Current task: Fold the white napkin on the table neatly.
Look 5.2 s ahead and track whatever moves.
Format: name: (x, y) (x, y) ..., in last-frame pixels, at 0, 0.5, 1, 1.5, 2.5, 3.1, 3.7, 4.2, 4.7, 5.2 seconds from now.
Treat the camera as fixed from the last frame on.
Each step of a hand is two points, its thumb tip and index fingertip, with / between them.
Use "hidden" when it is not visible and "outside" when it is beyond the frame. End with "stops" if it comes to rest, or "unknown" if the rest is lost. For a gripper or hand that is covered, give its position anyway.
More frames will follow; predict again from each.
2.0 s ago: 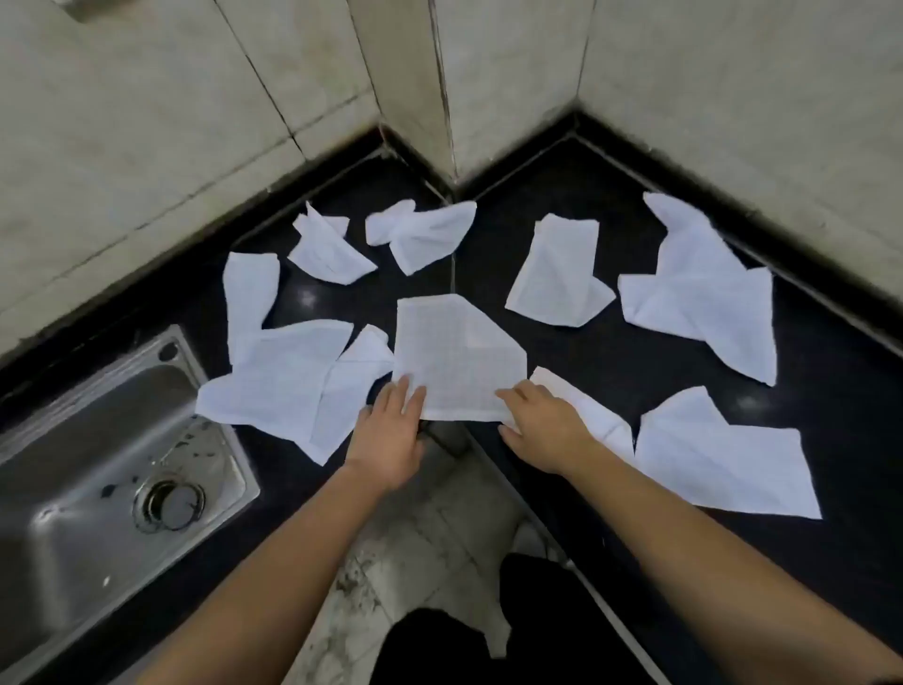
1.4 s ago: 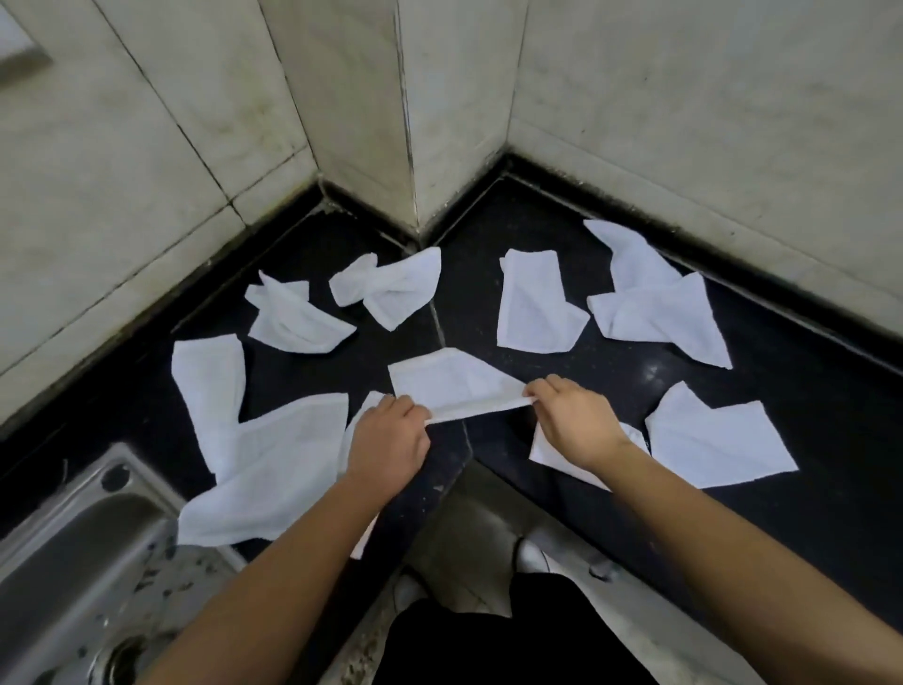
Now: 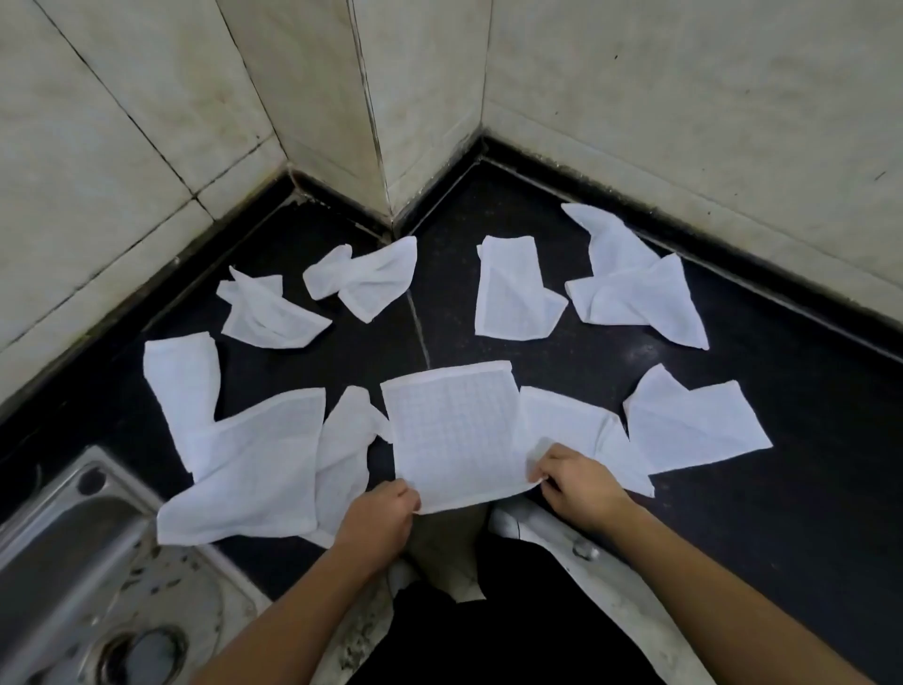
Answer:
white cloth napkin: (456, 435) (454, 408) (452, 399) (449, 396) (446, 392) stops
left hand: (398, 529)/(407, 522) (392, 414)/(385, 409) (384, 380)/(377, 380) (367, 385)/(357, 389) (379, 381)/(370, 391) (433, 401)/(421, 368) (455, 406)/(440, 360) (456, 405)/(440, 359) (457, 406)/(440, 359) (424, 398)/(401, 371)
right hand: (546, 480)/(533, 478) (519, 393)/(521, 384) (510, 361)/(511, 355) (503, 358)/(511, 347) (513, 372)/(512, 366) (470, 397)/(477, 360) (494, 385)/(506, 395) (509, 383)/(526, 377) (493, 392)/(508, 403) (503, 378)/(507, 389)

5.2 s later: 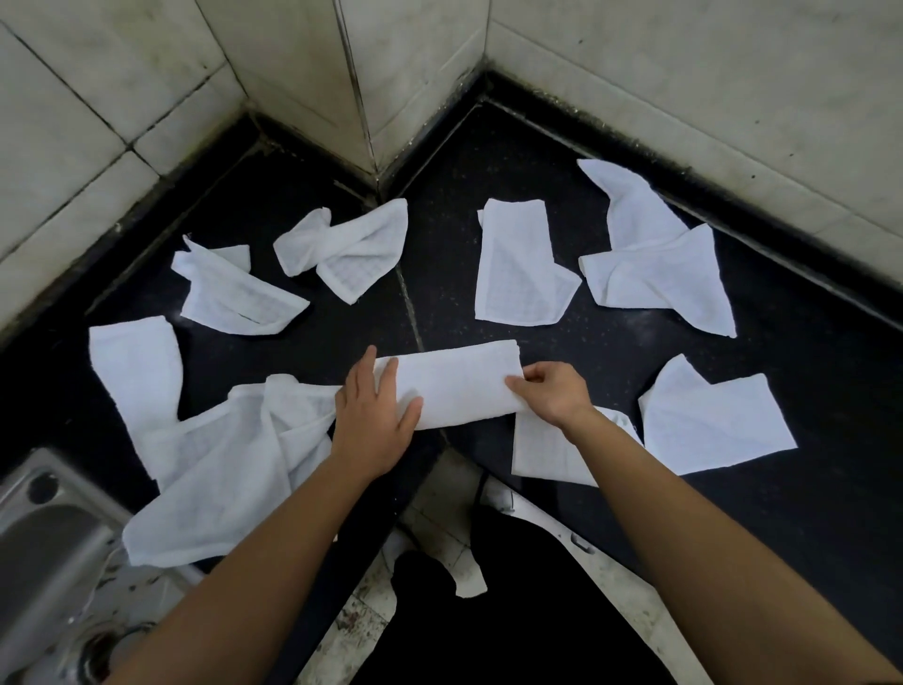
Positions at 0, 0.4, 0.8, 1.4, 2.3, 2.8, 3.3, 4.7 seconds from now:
white cloth napkin: (449, 384) (461, 390) (435, 388) (438, 394) (440, 392) (440, 391) (438, 394) (497, 479)
left hand: (417, 397)/(391, 363) (397, 415)/(382, 381) (367, 432)/(363, 386) (418, 411)/(411, 379) (427, 423)/(404, 367) (431, 419)/(397, 358) (412, 420)/(397, 383) (472, 445)/(488, 440)
right hand: (506, 374)/(510, 385) (519, 358)/(520, 361) (418, 387)/(428, 392) (474, 403)/(472, 369) (464, 421)/(458, 359) (462, 418)/(466, 347) (463, 386)/(462, 380) (540, 463)/(524, 455)

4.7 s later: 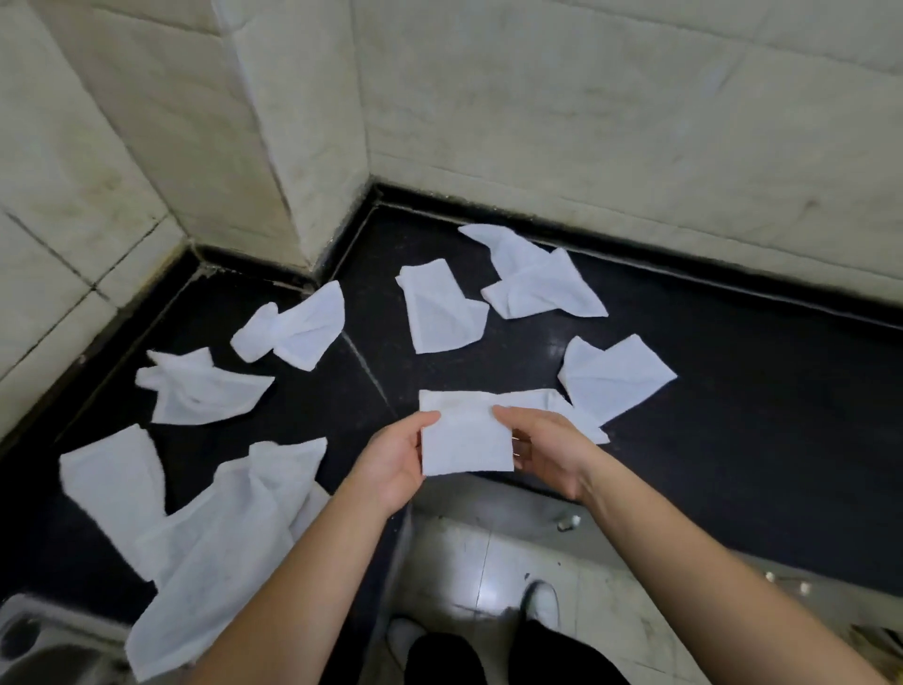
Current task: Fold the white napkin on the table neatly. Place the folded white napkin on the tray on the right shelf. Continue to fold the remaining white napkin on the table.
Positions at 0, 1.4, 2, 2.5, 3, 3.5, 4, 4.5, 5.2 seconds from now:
white cloth napkin: (466, 432) outside outside outside outside outside hidden hidden hidden
left hand: (440, 419)/(452, 417) outside outside outside outside outside outside outside (502, 473)/(443, 438)
right hand: (493, 413)/(482, 418) outside outside outside outside outside outside outside (554, 377)/(533, 331)

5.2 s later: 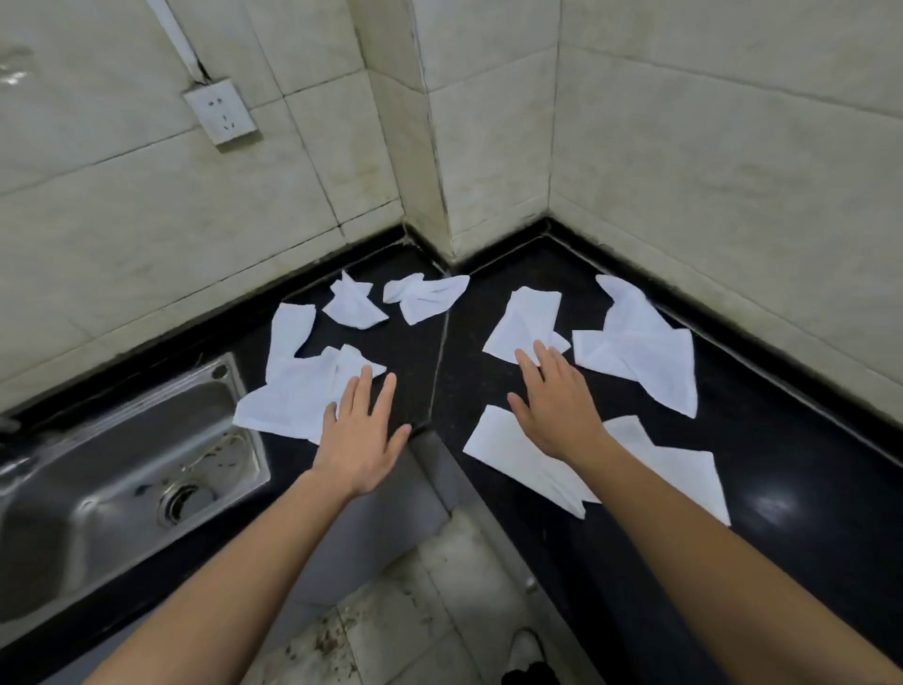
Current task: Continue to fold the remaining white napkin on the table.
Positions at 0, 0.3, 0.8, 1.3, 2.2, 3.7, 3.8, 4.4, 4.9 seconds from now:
white cloth napkin: (293, 395) (293, 395) (299, 395) (289, 382) (388, 320) (423, 388) (426, 387) stops
left hand: (407, 420)/(387, 371) (328, 408)/(311, 388) (325, 415)/(309, 418) (278, 392)/(277, 402) (325, 300)/(330, 297) (369, 389)/(369, 386) (371, 381)/(373, 376) (384, 352)/(381, 355) (396, 366)/(401, 350)
right hand: (513, 395)/(524, 353) (421, 373)/(425, 335) (341, 358)/(345, 346) (312, 337)/(328, 341) (428, 284)/(437, 279) (465, 385)/(464, 382) (465, 378)/(465, 376) (480, 358)/(479, 367) (457, 363)/(466, 352)

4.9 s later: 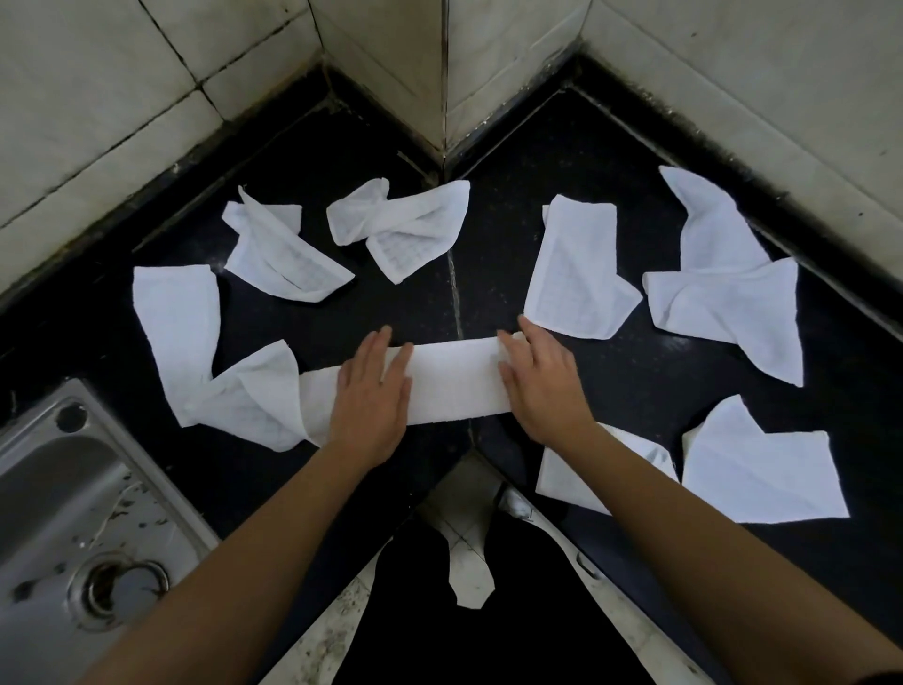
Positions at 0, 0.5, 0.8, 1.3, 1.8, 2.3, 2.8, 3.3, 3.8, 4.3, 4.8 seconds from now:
white cloth napkin: (451, 380) (455, 380) (456, 378) (474, 384) (439, 392) (426, 390) (420, 395) (428, 395) (427, 397) (426, 396) (419, 393)
left hand: (405, 376)/(401, 343) (422, 397)/(401, 348) (459, 411)/(436, 342) (476, 418)/(454, 348) (355, 374)/(356, 371) (336, 372)/(348, 375) (345, 377)/(349, 371) (416, 431)/(393, 363) (411, 429)/(382, 366) (411, 429)/(381, 370) (365, 392)/(334, 358)
right hand: (504, 361)/(506, 333) (499, 367)/(523, 328) (519, 369)/(532, 371) (538, 380)/(539, 378) (463, 363)/(469, 347) (396, 396)/(406, 393) (416, 394)/(406, 378) (439, 425)/(448, 357) (436, 411)/(448, 338) (455, 376)/(470, 366) (440, 371)/(436, 367)

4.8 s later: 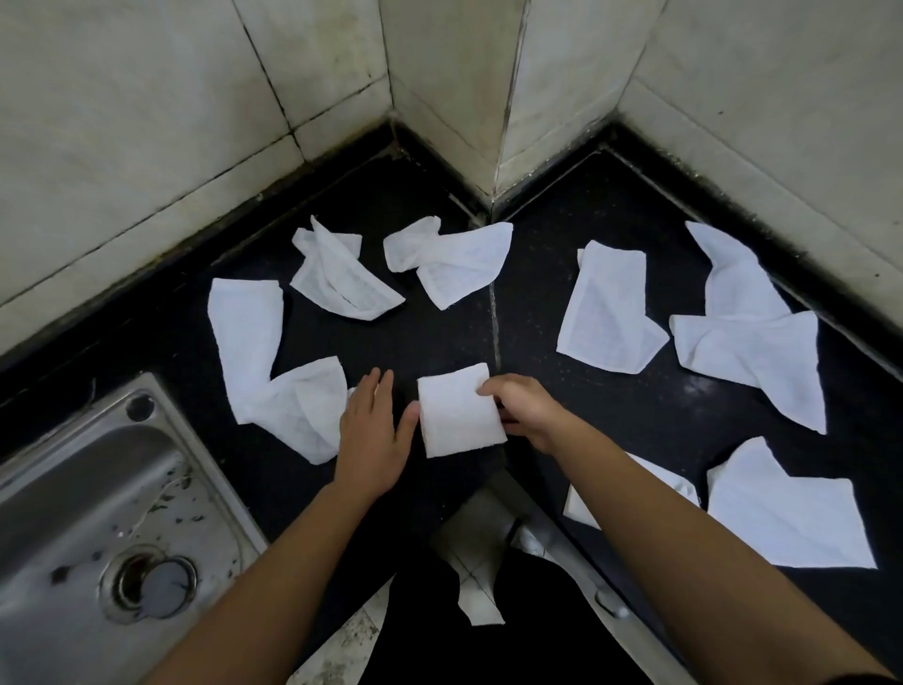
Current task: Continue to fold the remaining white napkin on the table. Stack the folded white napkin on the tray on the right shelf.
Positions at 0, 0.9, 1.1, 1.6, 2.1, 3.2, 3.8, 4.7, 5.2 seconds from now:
white cloth napkin: (460, 410) (559, 462) (676, 521) outside hidden hidden hidden hidden hidden
left hand: (413, 403)/(385, 371) (516, 419)/(547, 413) (613, 457)/(644, 442) outside unknown
right hand: (482, 390)/(477, 387) (610, 452)/(586, 424) (738, 518)/(698, 477) outside unknown

